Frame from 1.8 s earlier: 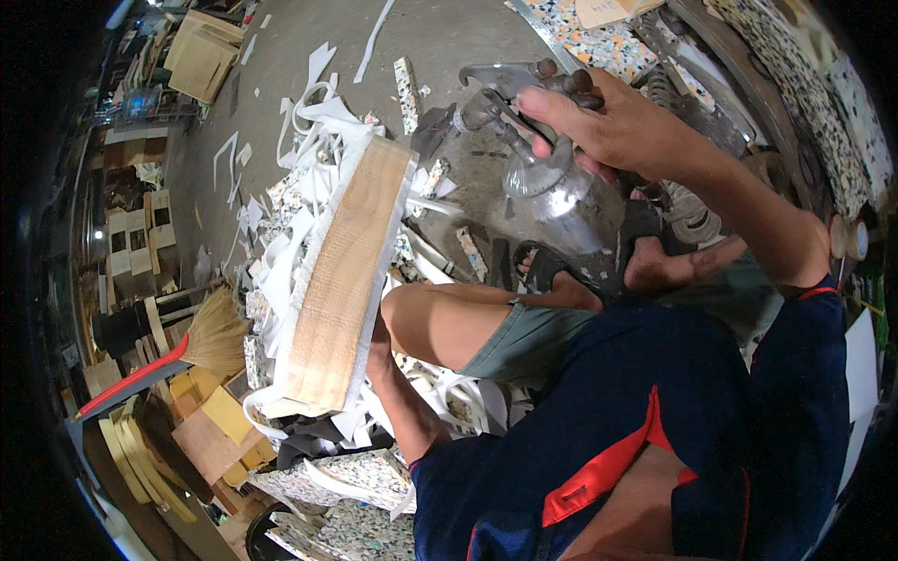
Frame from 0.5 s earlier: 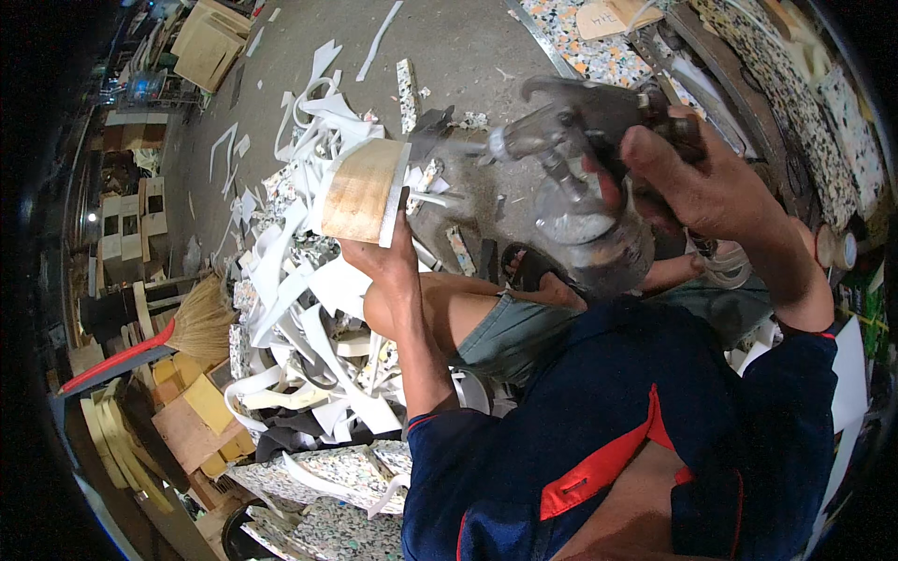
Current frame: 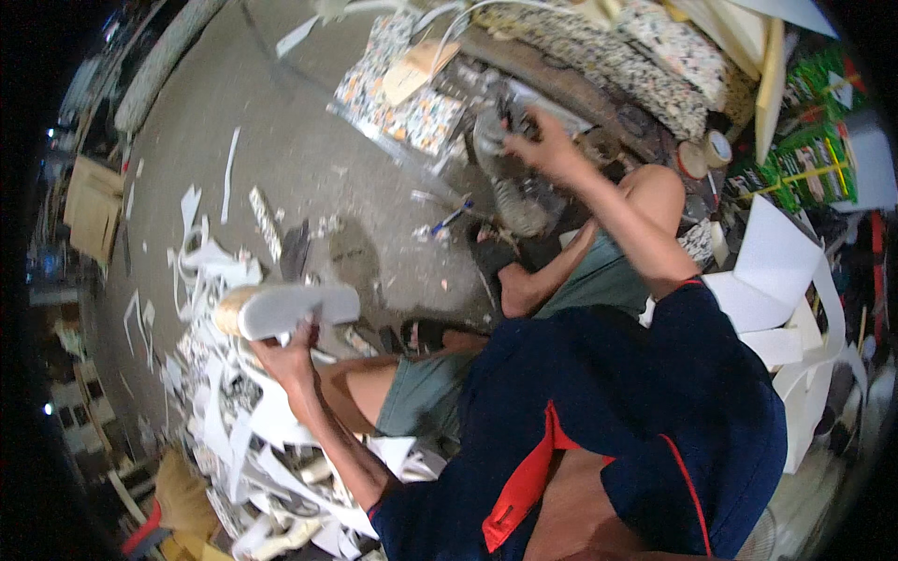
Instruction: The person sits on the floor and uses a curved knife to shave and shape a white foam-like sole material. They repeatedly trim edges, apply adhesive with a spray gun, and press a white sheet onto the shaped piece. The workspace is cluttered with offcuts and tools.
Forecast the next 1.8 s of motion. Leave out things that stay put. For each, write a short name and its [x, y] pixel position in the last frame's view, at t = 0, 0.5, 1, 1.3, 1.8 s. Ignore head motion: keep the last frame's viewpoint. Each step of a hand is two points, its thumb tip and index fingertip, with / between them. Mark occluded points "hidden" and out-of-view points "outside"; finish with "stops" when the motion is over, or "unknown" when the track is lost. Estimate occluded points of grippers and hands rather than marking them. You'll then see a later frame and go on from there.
foam-padded wooden block: [288, 309] [342, 286] [379, 226] [421, 205] [452, 196]
metal spray gun: [502, 140] [540, 142] [537, 157] stops
left hand: [306, 314]/[262, 307] [354, 286]/[326, 277] [358, 223]/[353, 220] [389, 196]/[402, 182] [461, 198]/[429, 159]
right hand: [504, 138]/[512, 120] [535, 149]/[546, 136] [537, 204]/[555, 187] [504, 228]/[516, 185] [529, 229]/[527, 200]

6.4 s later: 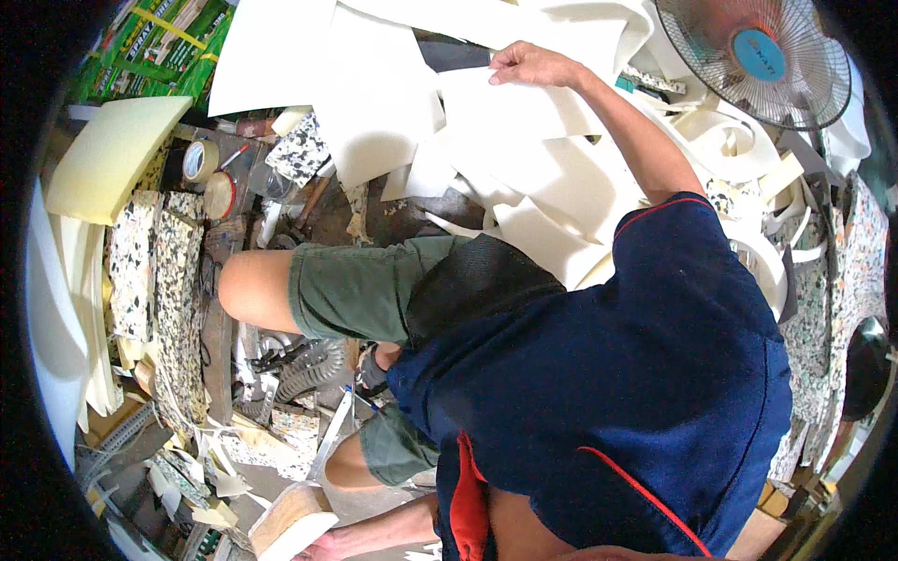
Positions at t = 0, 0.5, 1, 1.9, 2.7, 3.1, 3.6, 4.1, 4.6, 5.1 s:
foam-padded wooden block: hidden hidden [306, 530] [328, 548] [431, 558] outside [446, 560] [446, 559] [448, 559] [433, 560]
long white foam strip: [512, 105] [502, 66] [467, 83] [294, 331] [361, 532] [391, 544] [386, 543] [383, 539] [381, 535] [374, 543]
right hand: [489, 80]/[496, 81] outside outside [340, 313]/[303, 326] [331, 530]/[322, 543] [360, 541]/[362, 557] [358, 536]/[360, 555] [356, 534]/[357, 550] [359, 533]/[359, 549] [361, 539]/[339, 559]

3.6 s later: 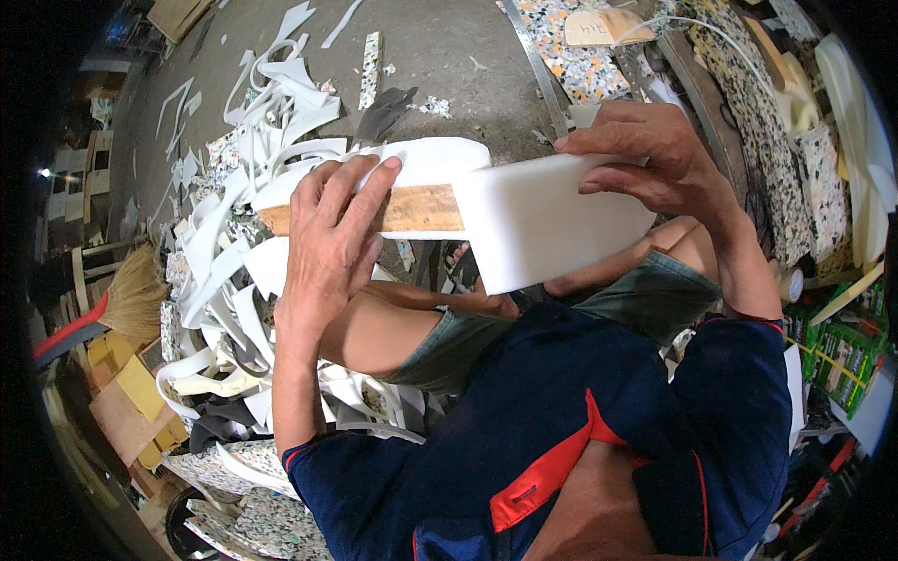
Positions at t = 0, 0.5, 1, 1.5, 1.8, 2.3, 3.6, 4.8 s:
foam-padded wooden block: [379, 201] [382, 203] [381, 208] [397, 185] [403, 180] [410, 182] [445, 175] [456, 188]
long white foam strip: [547, 222] [552, 218] [550, 209] [540, 172] [552, 147] [543, 137] [558, 112] outside
left hand: [364, 238]/[393, 159] [365, 242]/[395, 165] [368, 240]/[395, 168] [379, 220]/[407, 137] [386, 218]/[414, 130] [402, 218]/[425, 133] [371, 135]/[427, 110] [415, 136]/[466, 121]
right hand: [586, 187]/[560, 148] [587, 182]/[565, 145] [570, 169]/[549, 132] [559, 157]/[563, 77] [481, 274]/[533, 135] [469, 261]/[524, 105] [604, 48]/outside outside

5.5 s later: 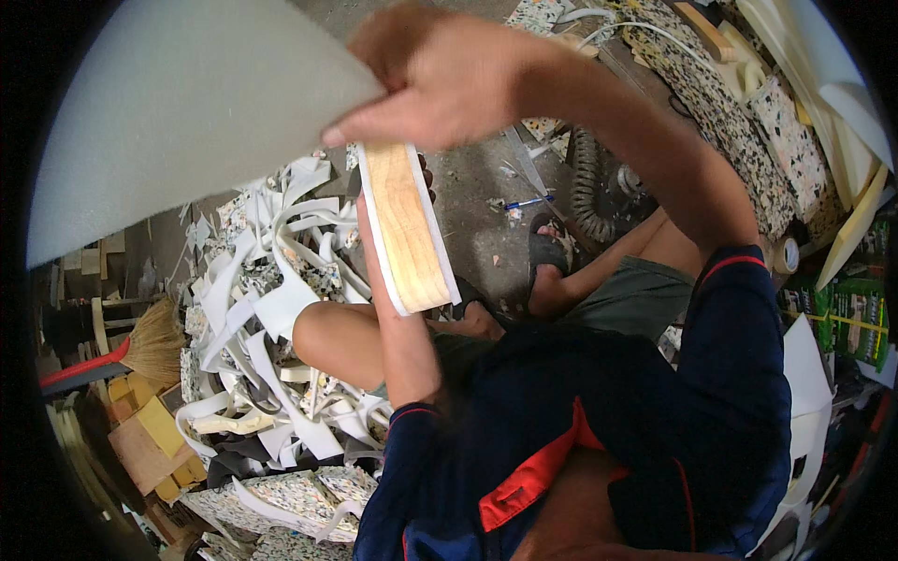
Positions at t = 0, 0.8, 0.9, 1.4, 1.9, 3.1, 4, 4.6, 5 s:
foam-padded wooden block: [404, 224] [383, 205] [381, 207] [378, 210] [378, 208] [310, 225] [307, 222] stops
long white foam strip: [196, 112] [346, 306] [344, 307] [353, 312] [359, 312] [344, 312] [347, 302] [366, 288] [369, 289]
left hand: [363, 190]/[392, 167] [315, 187]/[343, 161] [313, 190]/[340, 163] [308, 194]/[334, 168] [305, 182]/[331, 156] [242, 192]/[263, 163] [236, 209]/[254, 178] [230, 220]/[253, 185] [237, 221]/[254, 187]
right hand: [333, 151]/[337, 127] [395, 339]/[366, 279] [397, 343]/[365, 283] [393, 329]/[369, 285] [401, 320]/[375, 285] [413, 330]/[407, 316] [418, 315]/[424, 304] [438, 286]/[454, 288] [433, 282]/[450, 281]

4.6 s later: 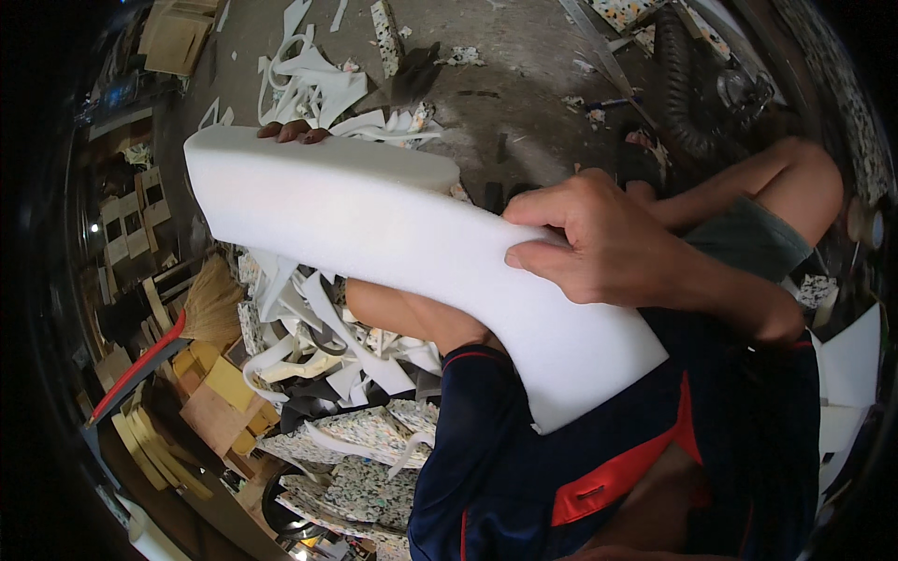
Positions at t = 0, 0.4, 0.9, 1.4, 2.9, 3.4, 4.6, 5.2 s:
foam-padded wooden block: [337, 161] [334, 164] [359, 168] [404, 77] [474, 56] [445, 22] [446, 41] [400, 48]
long white foam strip: [428, 245] [432, 243] [429, 209] [445, 131] [492, 82] outside outside outside
left hand: [242, 184]/[259, 135] [250, 183]/[261, 137] [277, 153]/[287, 117] [370, 93]/[395, 63] [423, 60]/[473, 45] [533, 65]/[420, 64] [476, 68]/[425, 57] [414, 84]/[365, 57]
right hand: [532, 250]/[553, 248] [522, 238]/[544, 233] [518, 192]/[516, 160] [383, 179]/[364, 48] [488, 30]/outside [439, 13]/outside [710, 133]/[725, 151] [736, 97]/[748, 95]

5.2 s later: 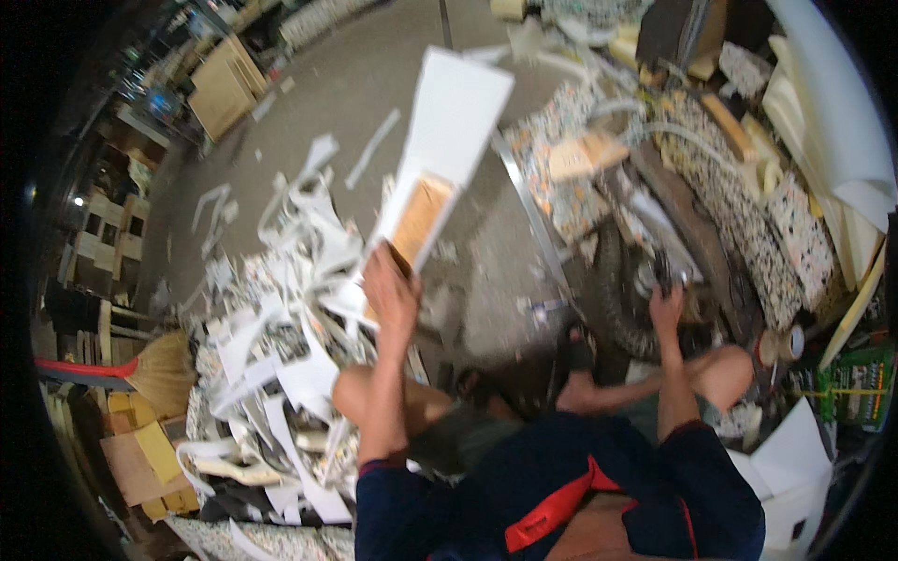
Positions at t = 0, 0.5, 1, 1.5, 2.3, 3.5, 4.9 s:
foam-padded wooden block: [407, 245] [393, 275] [395, 280] [393, 283] [381, 273] [380, 270] [486, 356]
metal spray gun: [662, 273] [531, 256] [494, 247] [513, 256] [587, 259] [647, 280] [665, 353]
long white foam strip: [442, 140] [431, 179] [436, 183] [433, 189] [408, 174] [314, 187] [588, 291]
left hand: [409, 276]/[382, 245] [390, 306]/[366, 270] [387, 311]/[365, 273] [385, 313]/[364, 275] [380, 307]/[356, 275] [374, 273]/[375, 249] [463, 389]/[473, 289]
right hand: [655, 286]/[666, 281] [559, 249]/[555, 264] [506, 233]/[522, 258] [520, 238]/[538, 265] [608, 244]/[602, 266] [636, 288]/[658, 287] [741, 204]/[700, 88]

